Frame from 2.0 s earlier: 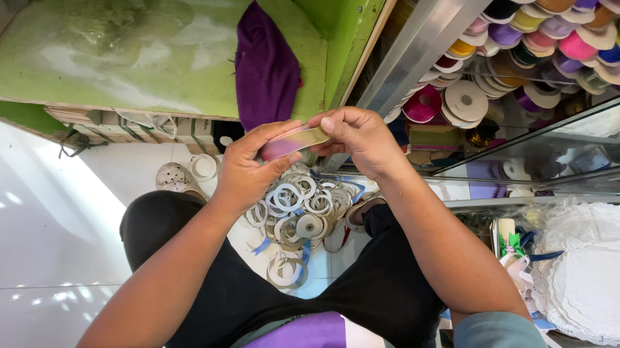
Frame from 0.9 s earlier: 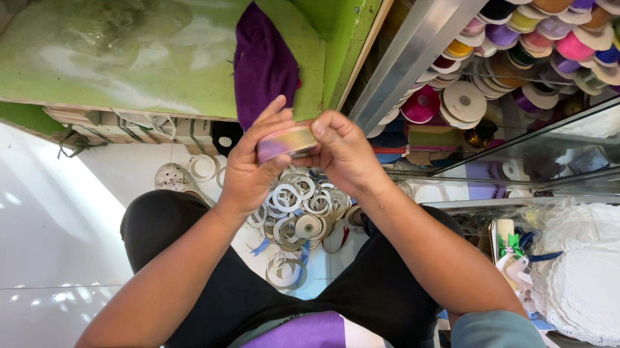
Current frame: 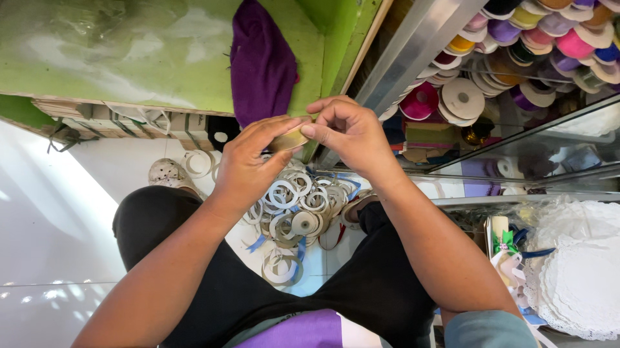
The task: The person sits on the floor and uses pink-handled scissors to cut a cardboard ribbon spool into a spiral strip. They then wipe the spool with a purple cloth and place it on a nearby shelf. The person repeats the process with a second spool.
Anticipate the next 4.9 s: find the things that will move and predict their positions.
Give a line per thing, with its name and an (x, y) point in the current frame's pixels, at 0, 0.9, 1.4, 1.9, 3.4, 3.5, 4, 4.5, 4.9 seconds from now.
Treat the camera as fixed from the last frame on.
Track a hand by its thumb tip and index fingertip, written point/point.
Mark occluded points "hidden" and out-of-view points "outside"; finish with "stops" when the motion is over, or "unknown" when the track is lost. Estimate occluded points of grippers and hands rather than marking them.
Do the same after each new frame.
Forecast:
pink and gold ribbon roll: (290, 137) (294, 145) (289, 137) (286, 142) (290, 149) (289, 148) (361, 158) (433, 99) (430, 95)
left hand: (299, 146)/(300, 121) (298, 158)/(292, 131) (291, 150)/(284, 119) (279, 143)/(274, 113) (302, 191)/(288, 114) (301, 192)/(286, 113) (314, 221)/(303, 106) (285, 177)/(281, 107) (295, 180)/(295, 117)
right hand: (304, 130)/(319, 132) (318, 133)/(322, 128) (307, 153)/(309, 108) (296, 149)/(296, 124) (302, 187)/(311, 100) (301, 187)/(310, 102) (363, 199)/(391, 126) (428, 117)/(470, 81) (430, 113)/(457, 79)

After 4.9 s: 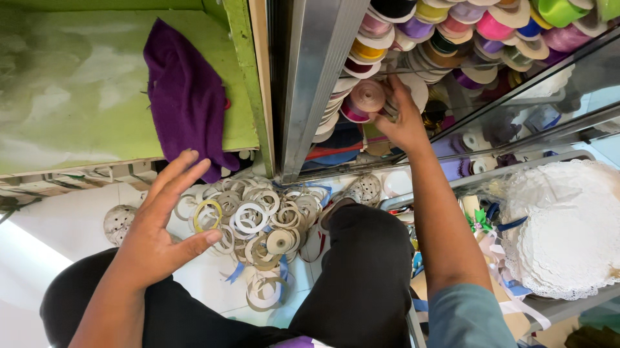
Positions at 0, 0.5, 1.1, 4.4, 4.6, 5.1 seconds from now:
cream cardboard spool with pale pink ribbon: hidden hidden hidden (459, 208) (405, 192) (245, 180)
left hand: (220, 237)/(207, 164) (223, 242)/(215, 173) (216, 249)/(209, 179) (174, 200)/(177, 175) (267, 245)/(272, 206) (221, 209)/(195, 167)
right hand: (371, 114)/(392, 74) (370, 118)/(387, 68) (354, 118)/(391, 61) (470, 218)/(493, 202) (428, 194)/(459, 167) (226, 173)/(231, 147)

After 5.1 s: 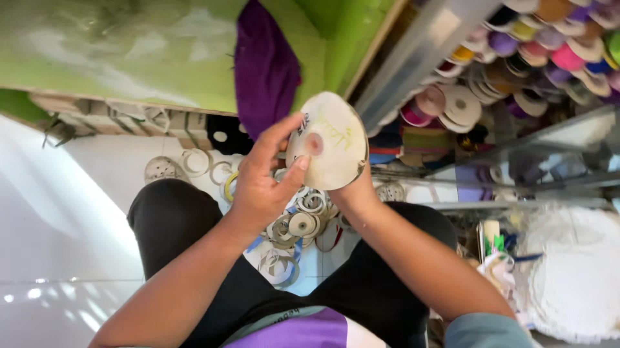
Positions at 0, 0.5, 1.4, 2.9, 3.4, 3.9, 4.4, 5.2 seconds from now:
cream cardboard spool with pale pink ribbon: (327, 141) (324, 144) (293, 141) (284, 157) (293, 152) (346, 162) (345, 169) (352, 167)
left hand: (304, 160)/(297, 117) (326, 192)/(312, 134) (274, 150)/(282, 137) (222, 169)/(256, 152) (244, 175)/(267, 151) (290, 170)/(282, 122) (246, 161)/(247, 166) (44, 106)/(60, 141)
right hand: (310, 132)/(316, 112) (297, 148)/(294, 135) (299, 164)/(324, 94) (320, 153)/(316, 150) (298, 185)/(295, 172) (340, 179)/(345, 146) (340, 182)/(342, 133) (361, 176)/(353, 140)

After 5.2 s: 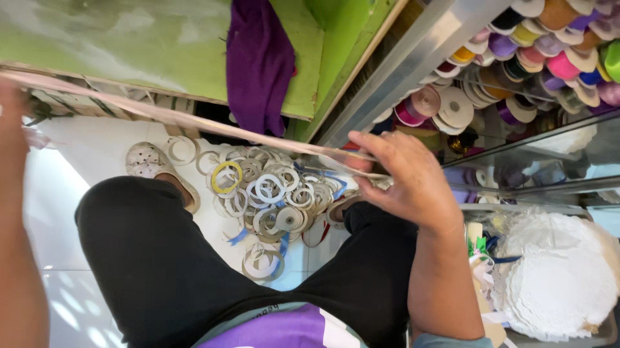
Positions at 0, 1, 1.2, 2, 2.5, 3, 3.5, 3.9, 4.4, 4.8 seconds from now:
cream cardboard spool with pale pink ribbon: (351, 162) (252, 186) (257, 203) (251, 215) (237, 154) (225, 145) (238, 147) (244, 161) (239, 180) (232, 180)
purple cloth: (259, 64) (259, 64) (259, 64) (172, 16) (200, 51) stops
pink-handled scissors: hidden hidden hidden (251, 67) (268, 79) (299, 110) (312, 205) (310, 206) (303, 216) (302, 221)
left hand: (23, 81)/(40, 119) (251, 207)/(267, 176) (242, 220)/(266, 197) (229, 225)/(240, 223) (232, 176)/(243, 139) (220, 164)/(227, 126) (230, 167)/(245, 132) (233, 175)/(255, 146) (214, 196)/(257, 169) (210, 196)/(251, 168)
right hand: (359, 171)/(354, 134) (312, 187)/(294, 142) (299, 203)/(271, 178) (213, 13)/outside (282, 102)/(277, 87) (319, 139)/(323, 94) (301, 240)/(304, 208) (299, 245)/(309, 205) (295, 261)/(301, 212) (301, 267)/(301, 217)

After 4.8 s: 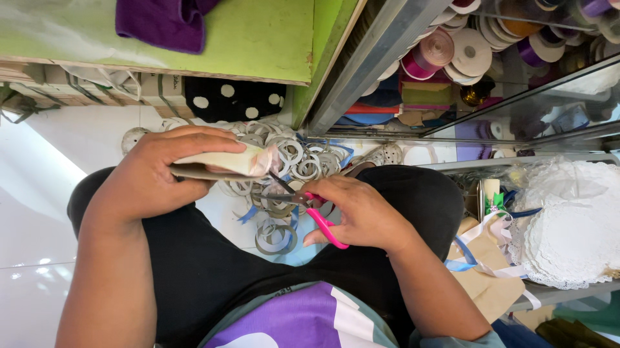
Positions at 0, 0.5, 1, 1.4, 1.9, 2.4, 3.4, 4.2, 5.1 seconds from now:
cream cardboard spool with pale pink ribbon: (221, 162) (235, 177) (233, 175) (240, 180) (239, 168) (230, 148) (246, 125) (246, 126) (255, 136)
pink-handled scissors: (302, 200) (299, 199) (300, 199) (300, 201) (319, 181) (258, 37) (264, 42) stops
left hand: (200, 182)/(239, 147) (218, 190)/(256, 163) (215, 189)/(255, 159) (217, 192)/(261, 165) (216, 187)/(254, 153) (214, 173)/(236, 130) (243, 152)/(254, 106) (244, 139)/(251, 115) (242, 138)/(253, 126)
right hand: (306, 249)/(302, 195) (295, 249)/(299, 195) (296, 246)/(301, 202) (298, 253)/(298, 202) (304, 223)/(306, 163) (279, 61)/(262, 41) (287, 127)/(296, 118) (276, 134)/(275, 121) (278, 119)/(281, 114)

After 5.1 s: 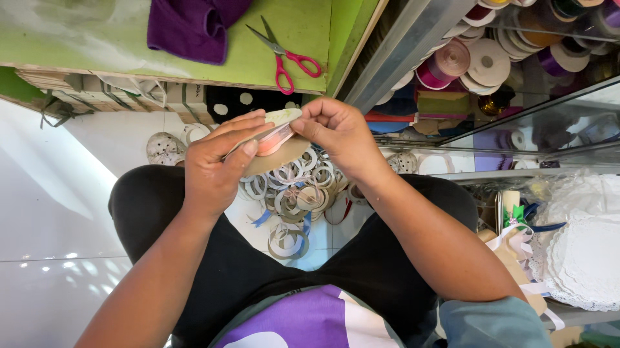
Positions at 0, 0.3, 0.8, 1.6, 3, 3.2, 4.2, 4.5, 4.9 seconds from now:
cream cardboard spool with pale pink ribbon: (269, 140) (274, 151) (277, 155) (279, 148) stops
left hand: (257, 142)/(267, 130) (256, 159)/(272, 141) (276, 171)/(284, 147) (281, 160)/(285, 137) (286, 159)/(282, 144) (288, 152)/(280, 137) stops
right hand: (291, 124)/(295, 120) (292, 133)/(294, 130) (298, 132)/(282, 130) (295, 127)/(285, 130) (287, 143)/(282, 136) (290, 141)/(282, 133) (287, 140)/(284, 129) (291, 139)/(289, 131) (289, 141)/(288, 132)

